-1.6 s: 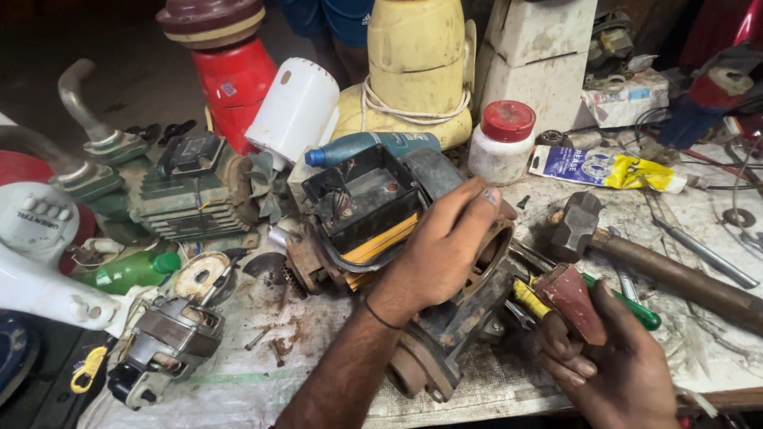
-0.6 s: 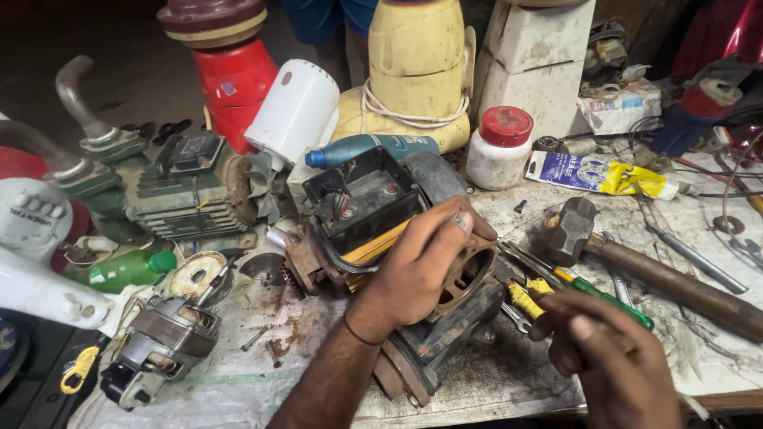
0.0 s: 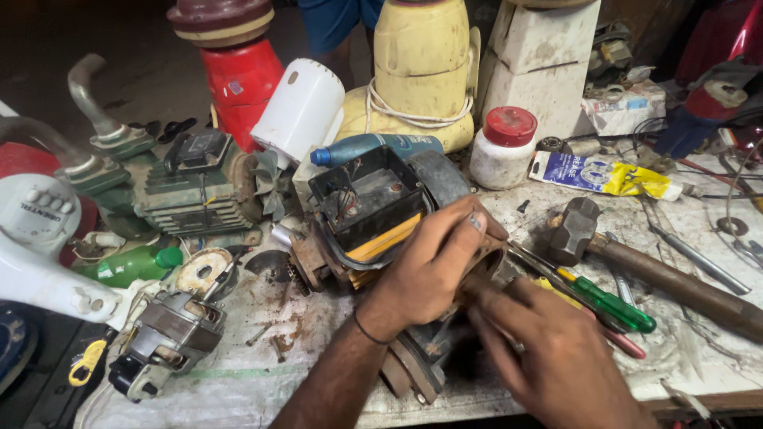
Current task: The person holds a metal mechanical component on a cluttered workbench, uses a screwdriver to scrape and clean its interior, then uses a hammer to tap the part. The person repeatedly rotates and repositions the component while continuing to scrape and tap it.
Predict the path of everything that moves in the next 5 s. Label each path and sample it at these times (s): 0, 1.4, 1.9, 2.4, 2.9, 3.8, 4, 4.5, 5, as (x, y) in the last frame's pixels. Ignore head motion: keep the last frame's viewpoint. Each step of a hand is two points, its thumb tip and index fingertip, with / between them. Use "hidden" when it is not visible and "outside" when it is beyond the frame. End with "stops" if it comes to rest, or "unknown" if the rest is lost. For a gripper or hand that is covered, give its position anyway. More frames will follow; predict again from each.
rusty cast-iron pump housing: (439, 322) (414, 320) (416, 317) (417, 315) (419, 314) (416, 314) stops
green-handled screwdriver: (593, 292) (600, 289) (523, 337) (472, 326) (480, 320) (449, 314) (448, 301) (478, 310) (402, 312)
left hand: (480, 218)/(495, 237) (366, 244)/(402, 248) (372, 242)/(406, 244) (375, 238)/(411, 241) (381, 235)/(417, 238) (384, 243)/(414, 242) (383, 246)/(416, 244) (375, 244)/(408, 243) (366, 244)/(396, 244)
right hand: (484, 328)/(478, 291) (614, 315)/(618, 300) (563, 359)/(555, 327) (529, 375)/(496, 320) (521, 382)/(483, 320) (508, 364)/(470, 314) (503, 335)/(489, 318) (511, 354)/(461, 314) (436, 370)/(420, 332)

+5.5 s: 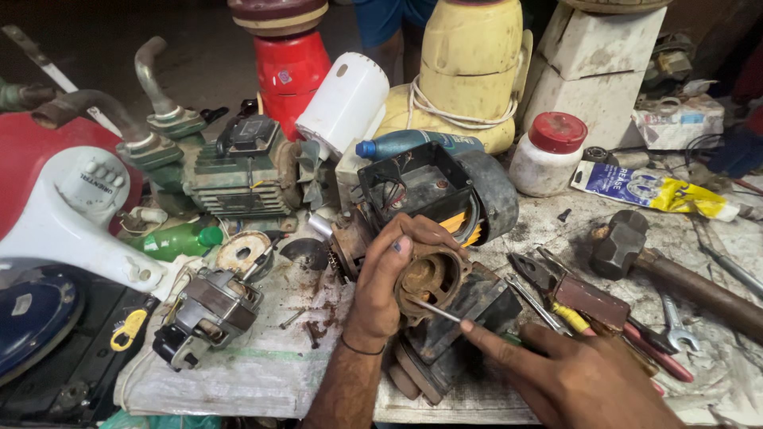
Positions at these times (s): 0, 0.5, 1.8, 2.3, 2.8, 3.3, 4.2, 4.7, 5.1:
rusty cast-iron pump housing: (447, 316) (446, 317) (448, 326) (454, 329) (447, 330) (450, 331) (471, 337) (482, 337) (486, 338)
green-handled screwdriver: (459, 321) (474, 329) (447, 300) (470, 320) (455, 302) (452, 287) (494, 326) (510, 335) (545, 334)
left hand: (405, 240)/(436, 243) (408, 242)/(441, 244) (393, 264)/(418, 260) (424, 271)/(446, 260) (390, 268)/(414, 260) (404, 265)/(428, 259) (450, 282)/(466, 270) (497, 275)/(508, 272) (532, 287)/(532, 281)
right hand: (516, 384)/(476, 332) (508, 390)/(493, 349) (479, 373)/(461, 317) (514, 375)/(488, 334) (509, 375)/(473, 318) (496, 342)/(466, 292) (551, 389)/(521, 331) (591, 412)/(540, 345) (619, 416)/(571, 351)

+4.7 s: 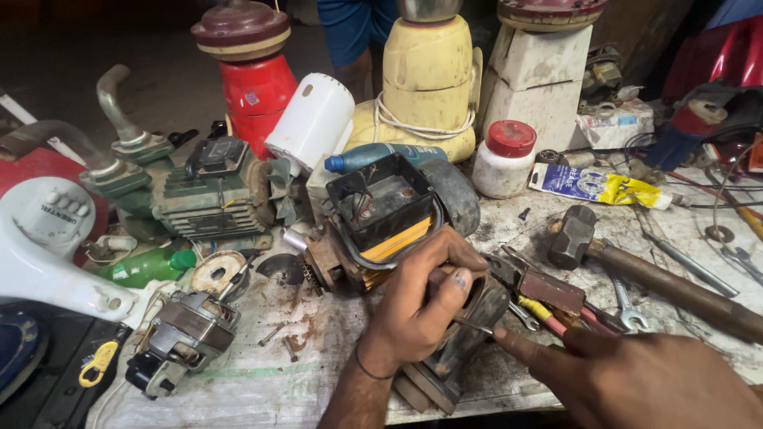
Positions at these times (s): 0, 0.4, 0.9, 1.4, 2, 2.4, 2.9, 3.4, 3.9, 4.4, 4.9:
rusty cast-iron pump housing: (455, 334) (460, 334) (451, 326) (448, 324) (439, 323) (441, 323) (442, 321) (433, 316) stops
green-handled screwdriver: (483, 330) (513, 325) (597, 285) (510, 394) (550, 351) (595, 286) (605, 292) stops
amber-handled tester screwdriver: (584, 332) (584, 332) (584, 332) (584, 332) (584, 332) (598, 330) (615, 328) (631, 326) (481, 354) (472, 338) (520, 387)
left hand: (465, 273)/(475, 270) (497, 282)/(498, 276) (449, 290)/(466, 281) (429, 276)/(448, 274) (418, 268)/(441, 264) (416, 268)/(442, 264) (417, 266)/(441, 261) (398, 248)/(427, 247) (395, 245)/(423, 242) (403, 249)/(430, 248) (400, 250)/(427, 249)
right hand: (564, 396)/(514, 338) (588, 397)/(542, 341) (596, 305)/(588, 268) outside/(527, 392) (569, 379)/(549, 335) (601, 306)/(606, 265) (585, 340)/(599, 332) (608, 343)/(614, 312) (481, 366)/(490, 341) (467, 349)/(477, 329) (521, 391)/(531, 370)

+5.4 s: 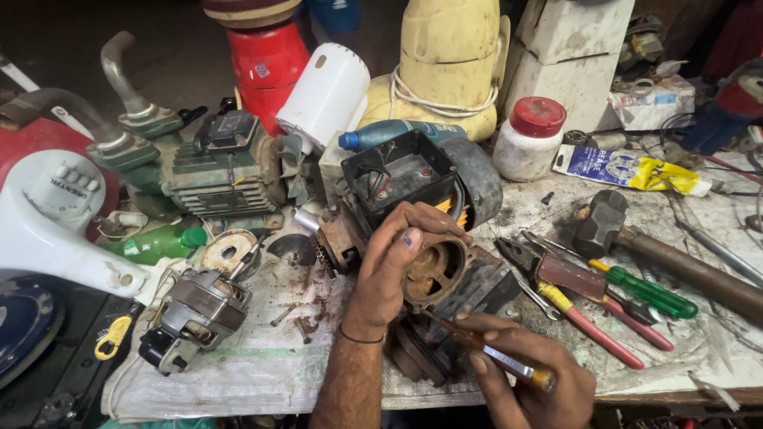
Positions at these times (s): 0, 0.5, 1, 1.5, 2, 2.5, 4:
rusty cast-iron pump housing: (453, 298) (451, 295) (468, 312) (489, 305) (486, 292) (494, 261) (640, 154)
amber-handled tester screwdriver: (501, 356) (475, 369) (602, 262) (608, 267) stops
left hand: (417, 231)/(446, 230) (415, 233)/(444, 230) (463, 281)/(481, 260) (548, 240)/(541, 227) (520, 198)/(519, 195) (392, 262)/(425, 220) (421, 329)/(423, 268)
right hand: (478, 352)/(497, 334) (455, 365)/(468, 346) (594, 266)/(611, 242) (517, 322)/(552, 250) (496, 326)/(537, 227) (521, 260)/(529, 227) (620, 218)/(652, 120)

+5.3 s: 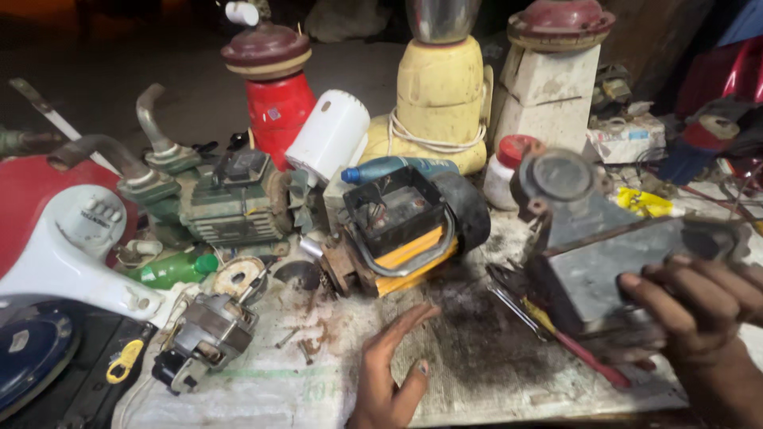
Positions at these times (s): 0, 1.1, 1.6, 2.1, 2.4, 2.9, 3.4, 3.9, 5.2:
rusty cast-iron pump housing: (608, 250) (600, 268) (610, 282) (612, 308) (574, 302) (572, 286) (550, 288) (560, 328) (431, 313)
yellow pump motor with black terminal box: (399, 232) (402, 235) (401, 234) (403, 251) (406, 250) (425, 260) (427, 256) (427, 256) (422, 235)
left hand: (420, 369)/(422, 304) (368, 300)/(304, 231) (352, 300)/(320, 249) (406, 328)/(340, 284) (398, 343)/(353, 280) (473, 346)/(399, 315) (515, 402)/(418, 340) (587, 404)/(511, 350) (443, 371)/(423, 334)
right hand: (618, 299)/(626, 274) (613, 305)/(619, 246) (613, 321)/(625, 255) (602, 328)/(612, 282) (568, 321)/(592, 283) (576, 249)/(604, 209) (539, 243)/(571, 231) (565, 280)/(582, 246) (460, 331)/(500, 261)

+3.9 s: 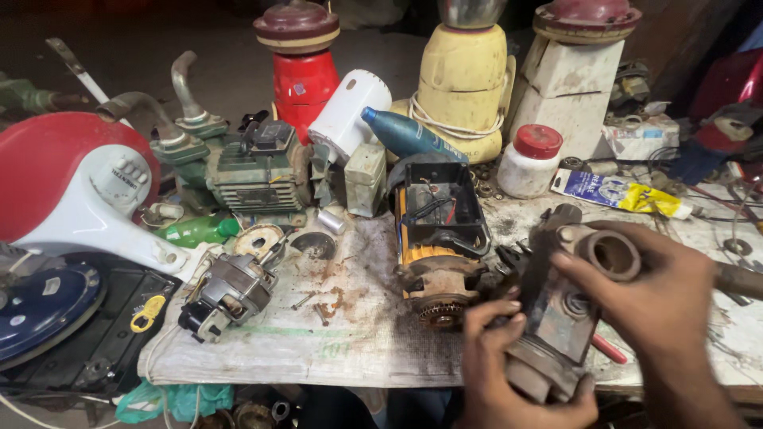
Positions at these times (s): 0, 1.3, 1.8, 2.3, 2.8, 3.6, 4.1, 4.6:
rusty cast-iron pump housing: (563, 310) (439, 290) (439, 291) (432, 295) (380, 291) (374, 296) (382, 310) (401, 322)
yellow pump motor with black terminal box: (439, 236) (436, 217) (436, 218) (433, 216) (443, 211) stops
left hand: (584, 380)/(516, 324) (446, 346)/(428, 311) (458, 345)/(438, 312) (446, 334)/(425, 303) (389, 332)/(378, 287) (393, 330)/(369, 287) (403, 355)/(387, 321) (417, 367)/(402, 344)
right hand: (571, 266)/(590, 236) (469, 304)/(510, 243) (472, 308)/(513, 245) (503, 302)/(522, 252) (435, 358)/(449, 310) (432, 351)/(450, 308) (444, 355)/(447, 316) (460, 362)/(461, 334)

